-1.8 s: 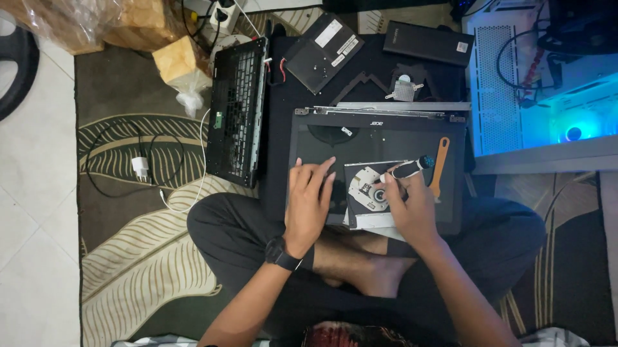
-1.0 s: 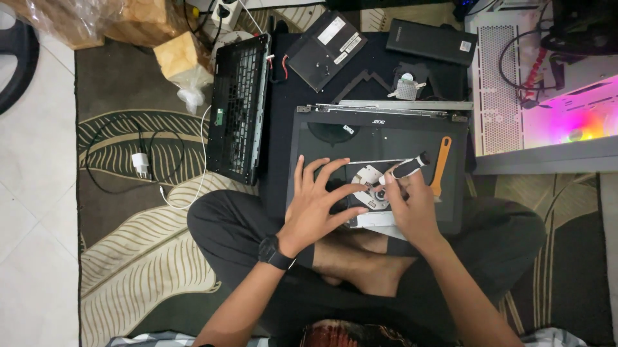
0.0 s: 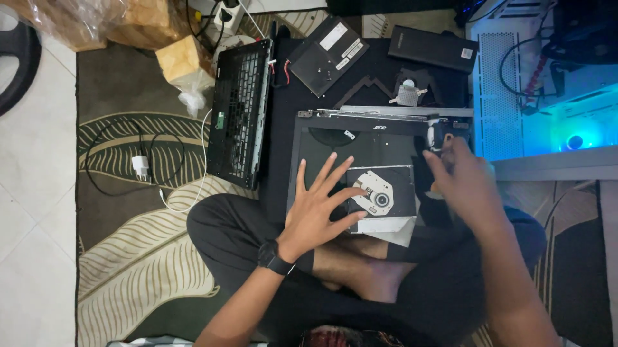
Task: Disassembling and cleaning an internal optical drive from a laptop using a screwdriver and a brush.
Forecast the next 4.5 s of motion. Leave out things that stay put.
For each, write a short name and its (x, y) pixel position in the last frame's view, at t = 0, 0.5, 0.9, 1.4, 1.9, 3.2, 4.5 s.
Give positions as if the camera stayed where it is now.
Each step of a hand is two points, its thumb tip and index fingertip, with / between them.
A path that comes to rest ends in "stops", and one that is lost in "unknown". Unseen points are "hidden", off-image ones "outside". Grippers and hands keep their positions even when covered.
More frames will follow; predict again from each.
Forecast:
black and white screwdriver: (434, 138) (415, 144) stops
left hand: (368, 215)/(365, 194) (371, 236)/(367, 186) stops
right hand: (425, 153)/(440, 153) (401, 162)/(403, 139) (396, 163)/(388, 149) (398, 165)/(391, 143) (420, 197)/(402, 172) (378, 218)/(372, 194) (375, 217)/(372, 194)

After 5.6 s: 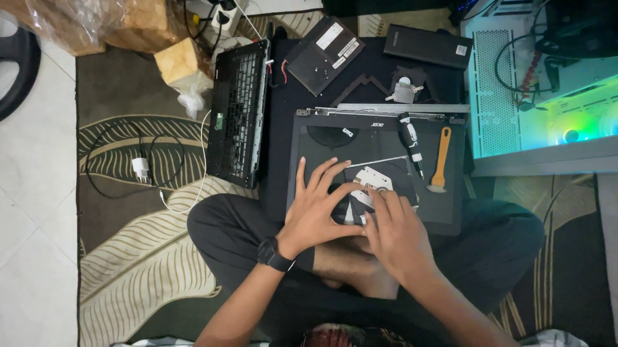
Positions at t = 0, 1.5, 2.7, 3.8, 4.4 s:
laptop optical drive tray: (380, 190) (377, 190) (379, 186) (374, 179) (374, 179)
right hand: (367, 215)/(371, 193) (381, 211)/(375, 186) (415, 201)/(399, 187) (404, 205)/(397, 210) (405, 204)/(396, 209)

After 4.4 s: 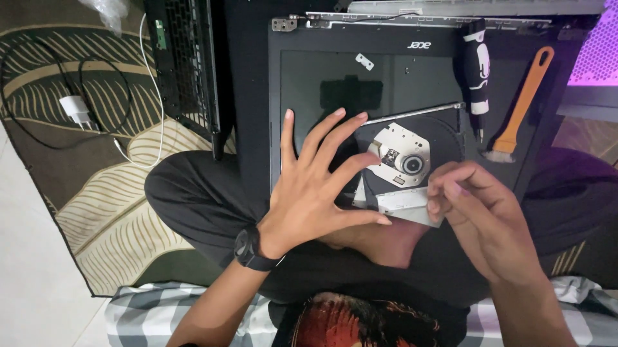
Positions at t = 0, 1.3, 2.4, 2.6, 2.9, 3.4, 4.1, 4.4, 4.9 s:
laptop optical drive tray: (410, 160) (433, 159) (510, 178) (436, 183) (431, 177) (441, 208) stops
left hand: (393, 221)/(377, 161) (407, 235)/(381, 158) (238, 138)/(309, 61) (219, 155)/(293, 73) (254, 166)/(355, 77) (325, 186)/(429, 110) (346, 182)/(391, 116) (339, 175)/(384, 107) (318, 158)/(340, 138)
right hand: (450, 186)/(435, 192) (455, 192)/(470, 175) (512, 222)/(517, 171) (441, 221)/(454, 189) (424, 235)/(449, 187) (450, 262)/(445, 235) (430, 233)/(410, 209) (421, 227)/(409, 180) (499, 182)/(487, 164)

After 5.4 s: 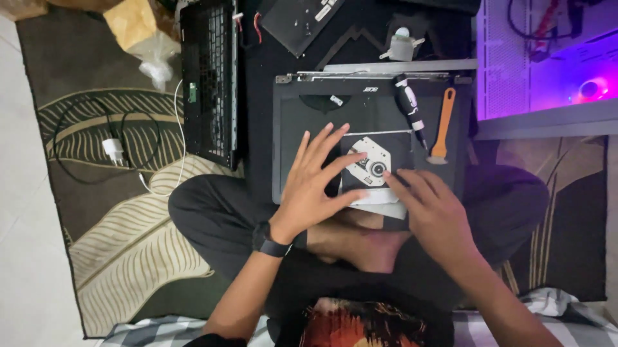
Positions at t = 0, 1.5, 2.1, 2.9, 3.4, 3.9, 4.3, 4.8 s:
black and white screwdriver: (410, 108) (410, 108) (410, 108) (410, 108) (410, 108) (414, 98) (456, 113) (416, 158)
left hand: (368, 192)/(365, 153) (373, 208)/(360, 161) (372, 205)/(359, 158) (372, 204)/(354, 162) (373, 206)/(365, 154) (375, 207)/(362, 158) stops
right hand: (413, 194)/(388, 178) (409, 187)/(398, 155) (382, 181)/(366, 153) (395, 188)/(378, 155) (408, 131)/(424, 116) (411, 109)/(427, 109) (438, 117)/(436, 119) (404, 147)/(402, 152)

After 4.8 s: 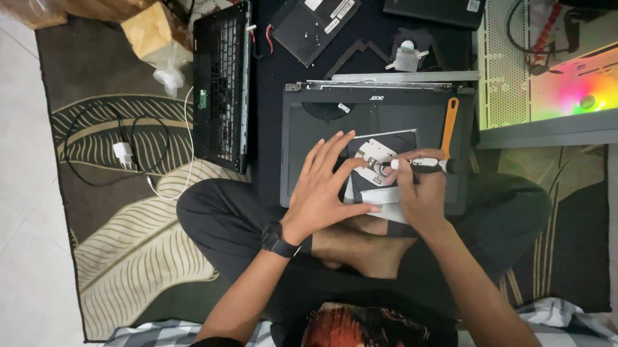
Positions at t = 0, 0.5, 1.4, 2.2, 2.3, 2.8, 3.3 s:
right hand: (408, 155)/(405, 160) (396, 152)/(396, 162) (397, 160)/(400, 165) (398, 158)/(399, 171) (398, 160)/(393, 178) (400, 161)/(390, 181) (398, 162)/(394, 174)

